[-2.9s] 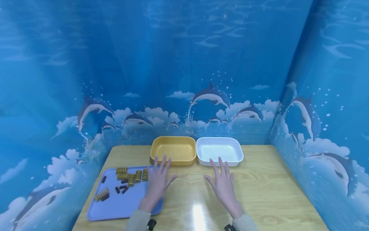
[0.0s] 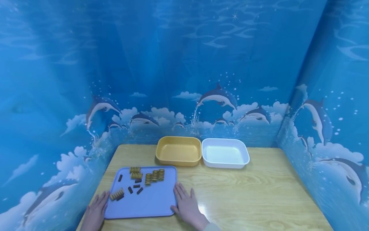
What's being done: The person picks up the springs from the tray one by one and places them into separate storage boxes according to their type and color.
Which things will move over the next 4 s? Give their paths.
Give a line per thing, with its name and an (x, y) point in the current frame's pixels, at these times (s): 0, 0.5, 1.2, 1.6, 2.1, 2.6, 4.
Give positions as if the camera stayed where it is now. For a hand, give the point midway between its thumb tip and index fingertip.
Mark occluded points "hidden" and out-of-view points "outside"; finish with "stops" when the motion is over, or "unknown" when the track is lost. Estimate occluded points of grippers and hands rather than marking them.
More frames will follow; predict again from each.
lavender plastic tray: (141, 192) (142, 192) (149, 192) (155, 193) (161, 193) (166, 193) (181, 193)
left hand: (107, 200) (107, 199) (116, 200) (123, 198) (128, 199) (133, 198) (147, 199)

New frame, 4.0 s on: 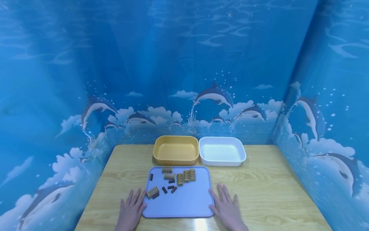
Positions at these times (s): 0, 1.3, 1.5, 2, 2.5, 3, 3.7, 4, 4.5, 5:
lavender plastic tray: (179, 192) (193, 191) (194, 191) (199, 192) stops
large yellow spring: (152, 192) (152, 192) (152, 192) (152, 192) (152, 192) (152, 192) (152, 192) (174, 187) (174, 185) (175, 179)
left hand: (145, 198) (159, 198) unknown

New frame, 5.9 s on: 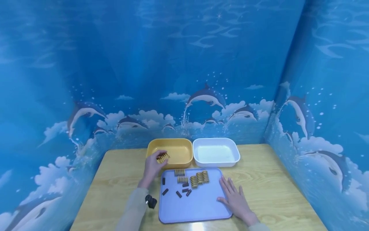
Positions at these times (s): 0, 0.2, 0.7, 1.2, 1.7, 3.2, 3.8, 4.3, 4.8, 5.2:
small brown spring: (165, 192) (165, 192) (165, 192) (165, 192) (165, 192) (166, 193) (171, 188) (181, 178) (193, 163) (202, 155)
left hand: (166, 157) (167, 154) (167, 156) (167, 156) (169, 155) (170, 193) (175, 187) (184, 176) (197, 162) (205, 155)

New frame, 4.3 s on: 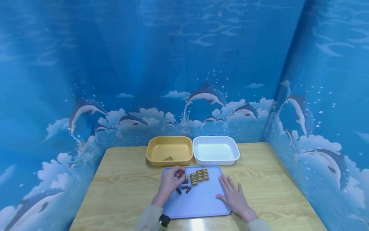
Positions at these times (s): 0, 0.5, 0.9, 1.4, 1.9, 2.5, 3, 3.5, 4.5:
small brown spring: (180, 175) (192, 161) (201, 154) (204, 153) (204, 155) stops
left hand: (184, 173) (196, 160) (204, 153) (206, 154) (203, 154) (204, 146) (188, 151) (168, 162) (167, 178)

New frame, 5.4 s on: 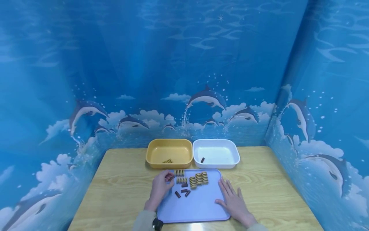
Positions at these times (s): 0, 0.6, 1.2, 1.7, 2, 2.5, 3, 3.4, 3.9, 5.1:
small brown spring: (170, 178) (181, 168) (197, 153) (205, 154) (207, 155) (208, 156) stops
left hand: (172, 179) (183, 167) (199, 153) (207, 155) (207, 155) (207, 156) (206, 147) (193, 151) (184, 164) (185, 181)

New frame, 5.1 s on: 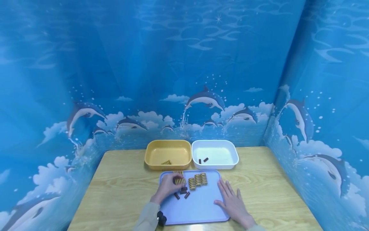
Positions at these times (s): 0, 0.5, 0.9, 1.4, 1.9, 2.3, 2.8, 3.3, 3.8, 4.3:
large yellow spring: (180, 181) (178, 176) (171, 164) (162, 153) (161, 155) (162, 157) stops
left hand: (184, 182) (181, 177) (174, 164) (164, 153) (161, 157) (162, 156) (168, 155) (176, 167) (181, 172) (182, 174)

